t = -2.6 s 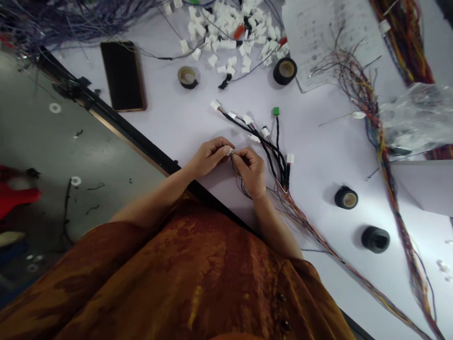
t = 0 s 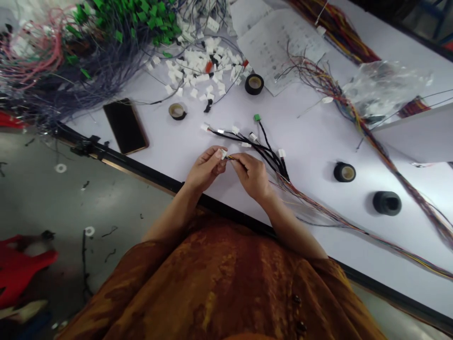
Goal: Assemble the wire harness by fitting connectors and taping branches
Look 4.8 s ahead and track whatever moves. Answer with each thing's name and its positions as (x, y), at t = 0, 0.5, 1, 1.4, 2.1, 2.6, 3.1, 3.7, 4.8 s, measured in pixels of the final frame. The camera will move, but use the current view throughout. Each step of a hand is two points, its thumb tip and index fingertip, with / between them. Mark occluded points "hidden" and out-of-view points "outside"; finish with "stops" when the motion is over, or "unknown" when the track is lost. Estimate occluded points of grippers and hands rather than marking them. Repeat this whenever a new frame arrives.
wire harness with black taped branches and connectors: (290, 187) (290, 190) (291, 188) (291, 188) (297, 190) (291, 188) (298, 193) stops
black tape roll with tan core: (345, 172) (345, 172) (345, 172) (345, 172) (305, 158) (242, 171) (241, 159) (251, 159) (262, 187)
left hand: (224, 153)/(226, 153) (239, 175)/(233, 164) (224, 155)/(221, 157) (232, 162)/(226, 162) (232, 158)/(228, 162) (234, 157)/(231, 159) (238, 169)/(233, 167) (243, 165)/(238, 164) (249, 156)/(248, 159)
right hand: (231, 162)/(226, 161) (233, 169)/(227, 169) (231, 165)/(230, 168) (230, 166)/(230, 169) (311, 158)/(317, 155) (238, 170)/(237, 162) (237, 152)/(241, 154) (254, 157)/(258, 151) (262, 191)/(265, 175)

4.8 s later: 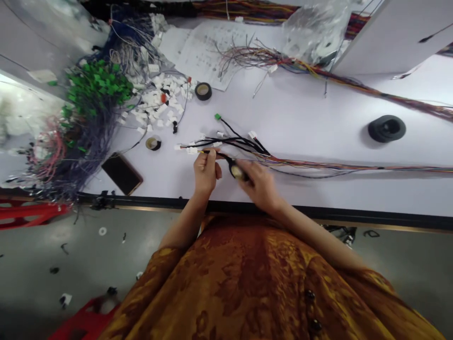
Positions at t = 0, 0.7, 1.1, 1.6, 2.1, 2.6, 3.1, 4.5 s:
wire harness with black taped branches and connectors: (270, 160) (290, 165) (289, 164) (285, 159) (282, 164) (284, 165) (282, 168) (259, 164)
black tape roll with tan core: (238, 171) (248, 153) (254, 152) (250, 154) (247, 156) (243, 165) hidden hidden
left hand: (213, 150)/(218, 154) (236, 161)/(235, 160) (235, 152)/(236, 152) (243, 169)/(242, 169) (231, 158)/(231, 162) (235, 167)/(234, 172) (233, 165)/(234, 160) (232, 162)/(231, 164)
right hand: (239, 174)/(237, 160) (250, 149)/(248, 145) (256, 150)/(252, 143) (251, 147)/(248, 143) (255, 173)/(251, 171) (245, 150)/(243, 151) (240, 164)/(242, 168) (205, 168)/(207, 171)

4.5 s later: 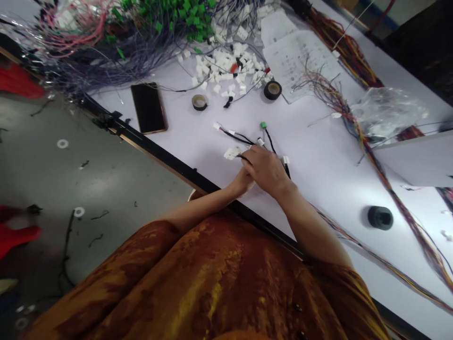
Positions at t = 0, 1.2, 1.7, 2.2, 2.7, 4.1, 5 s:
wire harness with black taped branches and connectors: (294, 189) (280, 194) (285, 192) (288, 189) (299, 196) (310, 199) (288, 193)
black tape roll with tan core: hidden (268, 182) (271, 182) (272, 182) hidden (277, 178) (277, 175)
left hand: (268, 170)/(262, 170) (270, 173)/(264, 183) (274, 172)/(267, 183) (271, 172)/(263, 184) unknown
right hand: (244, 160)/(241, 163) (236, 163)/(241, 165) (253, 161)/(256, 165) (282, 178)/(279, 178) (312, 196)/(304, 197) (276, 184)/(277, 174) (282, 169)/(280, 166)

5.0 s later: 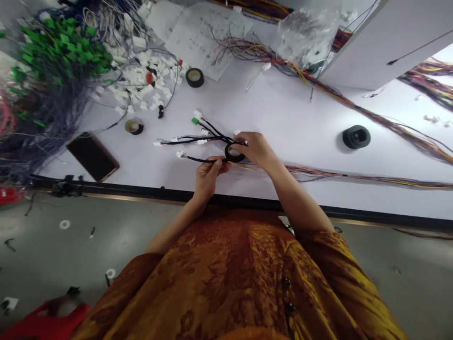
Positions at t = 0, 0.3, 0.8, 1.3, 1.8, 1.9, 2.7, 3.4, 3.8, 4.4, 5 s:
wire harness with black taped branches and connectors: (249, 163) (251, 161) (255, 156) (241, 152) (224, 149) (221, 150) (226, 150) (251, 151) (257, 150) (258, 153) (261, 156)
black tape roll with tan core: (235, 152) (233, 151) (231, 145) hidden hidden hidden hidden (239, 137) (242, 138) (238, 144) (235, 148)
left hand: (222, 160)/(223, 159) (222, 158)/(223, 160) (222, 151)/(223, 156) (226, 143)/(224, 153) (223, 141)/(228, 148) (222, 141)/(227, 148) (227, 142)/(229, 147) (226, 147)/(228, 151) (226, 137)/(224, 142) (235, 160)/(236, 160) (241, 159)/(240, 160)
right hand: (235, 144)/(234, 142) (223, 137)/(222, 138) (238, 116)/(236, 115) (210, 141)/(210, 143) (179, 143)/(181, 151) (178, 143)/(179, 150) (177, 141)/(183, 149) (229, 131)/(238, 135) (235, 133)/(232, 129) unknown

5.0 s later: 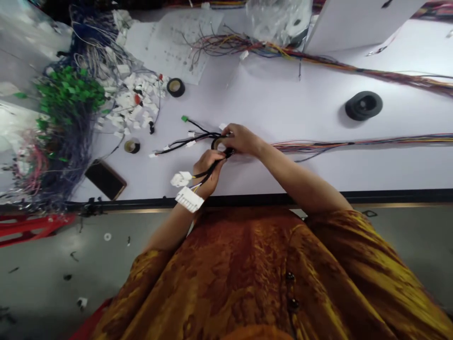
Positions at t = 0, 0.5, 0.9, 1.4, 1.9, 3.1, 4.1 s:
wire harness with black taped branches and connectors: (244, 151) (244, 153) (248, 146) (253, 149) (256, 154) stops
black tape roll with tan core: (222, 147) (230, 143) (235, 156) (245, 133) (230, 152) hidden (243, 141)
left hand: (224, 158)/(224, 159) (229, 155)/(226, 154) (223, 143)/(219, 147) (231, 155)/(230, 157) (245, 163)/(245, 161) (243, 165)/(249, 161) (237, 159)/(239, 161)
right hand: (227, 135)/(227, 130) (237, 144)/(235, 141) (245, 165)/(238, 153) (244, 135)/(240, 128) (236, 149)/(236, 148) (229, 161)/(230, 161) (250, 142)/(249, 140)

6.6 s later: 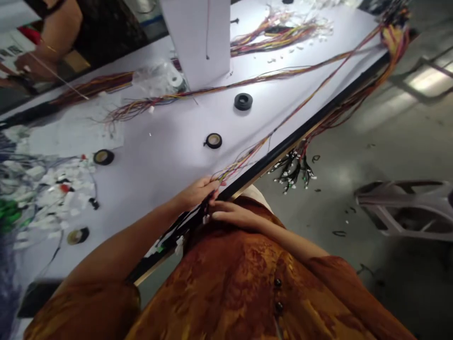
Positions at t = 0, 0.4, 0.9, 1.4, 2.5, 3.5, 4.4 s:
left hand: (225, 183)/(222, 188) (217, 184)/(222, 192) (206, 185)/(204, 179) (249, 159)/(246, 168) (212, 196)/(209, 201) (224, 178)/(230, 182) (216, 182)/(215, 191)
right hand: (212, 206)/(208, 199) (237, 161)/(231, 158) (203, 190)/(199, 199) (208, 191)/(203, 200) (208, 187)/(207, 193) (214, 198)/(216, 200) (215, 171)/(217, 177)

